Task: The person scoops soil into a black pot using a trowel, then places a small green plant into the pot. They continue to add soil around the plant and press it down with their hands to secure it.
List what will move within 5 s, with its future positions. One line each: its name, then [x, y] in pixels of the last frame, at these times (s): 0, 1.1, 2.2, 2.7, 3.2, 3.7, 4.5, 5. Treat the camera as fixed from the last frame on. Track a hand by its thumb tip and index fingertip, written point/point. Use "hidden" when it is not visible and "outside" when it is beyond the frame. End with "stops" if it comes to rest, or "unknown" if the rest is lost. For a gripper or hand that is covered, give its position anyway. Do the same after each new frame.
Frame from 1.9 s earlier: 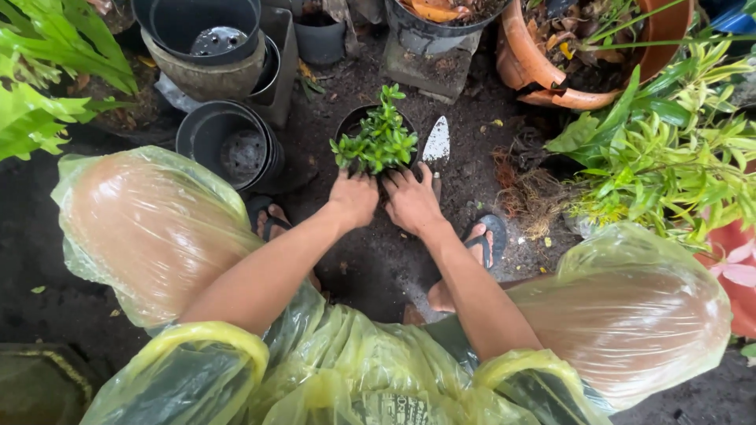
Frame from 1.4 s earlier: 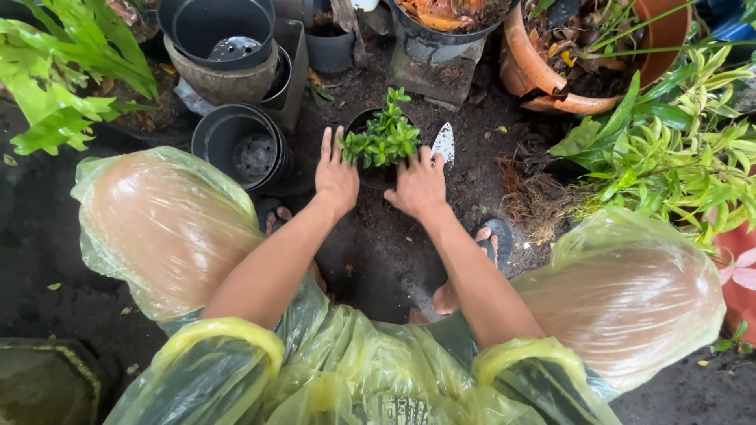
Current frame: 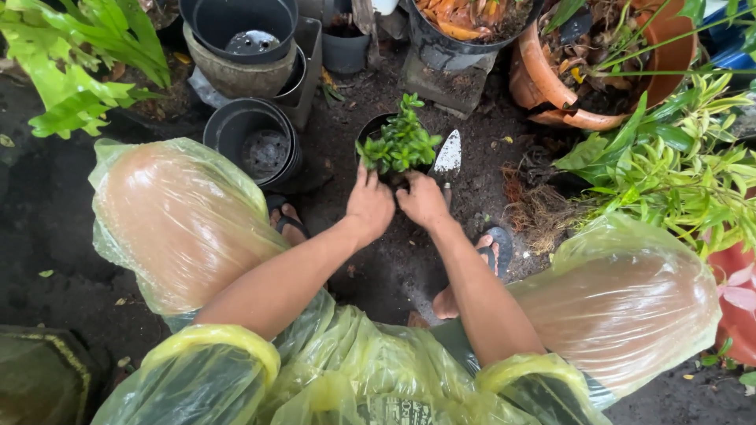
metal garden trowel: [448, 163] [452, 165] [470, 190] [466, 189] [476, 157] [481, 162] [458, 129] [446, 149]
left hand: [385, 204]/[384, 190] [401, 216]/[401, 185] [390, 210]/[387, 191] [395, 196]/[401, 169] [411, 200]/[418, 181] [423, 176]/[414, 152] [419, 185]/[410, 150] [394, 192]/[383, 180]
right hand: [401, 192]/[399, 182] [448, 198]/[470, 200] [469, 213]/[479, 222] [475, 211]/[489, 219] [505, 176]/[523, 181] [510, 182]/[522, 187] [467, 170]/[480, 167] [436, 177]/[435, 166]

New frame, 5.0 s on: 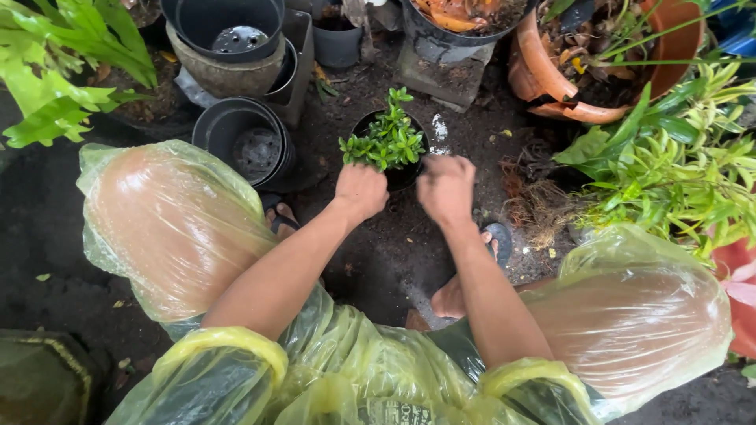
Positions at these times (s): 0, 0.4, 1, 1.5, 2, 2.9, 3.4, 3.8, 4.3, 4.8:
left hand: [386, 194]/[375, 182] [385, 197]/[370, 157] [384, 196]/[382, 150] [381, 188]/[380, 154] [383, 204]/[372, 174] [376, 215]/[382, 181] [367, 200]/[370, 170] [355, 174]/[342, 138] [361, 151]/[344, 141] [361, 160]/[350, 149]
right hand: [430, 177]/[428, 166] [400, 178]/[409, 174] [404, 180]/[410, 178] [403, 188]/[406, 175] [395, 191]/[395, 183] [394, 207]/[390, 183] [398, 204]/[398, 177] [423, 170]/[433, 163] [418, 166]/[421, 171] [419, 164]/[429, 165]

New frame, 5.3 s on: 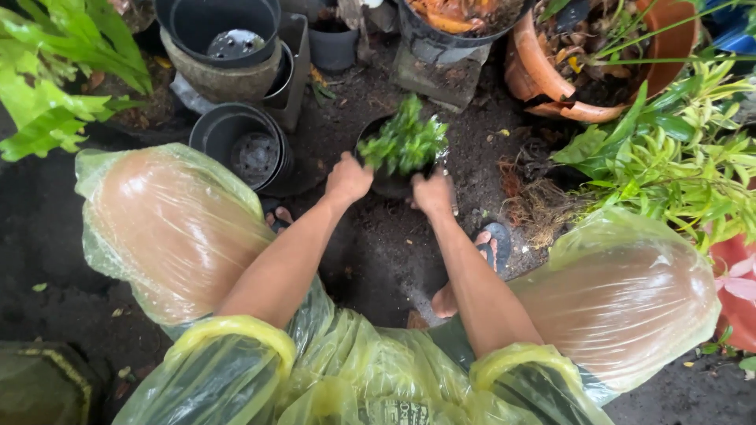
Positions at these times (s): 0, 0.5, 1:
black pot with small green plant: [398, 151] [438, 115] outside
left hand: [369, 167]/[350, 158] [393, 123]/[375, 118] outside
right hand: [414, 174]/[424, 173] [457, 151]/[451, 156] outside

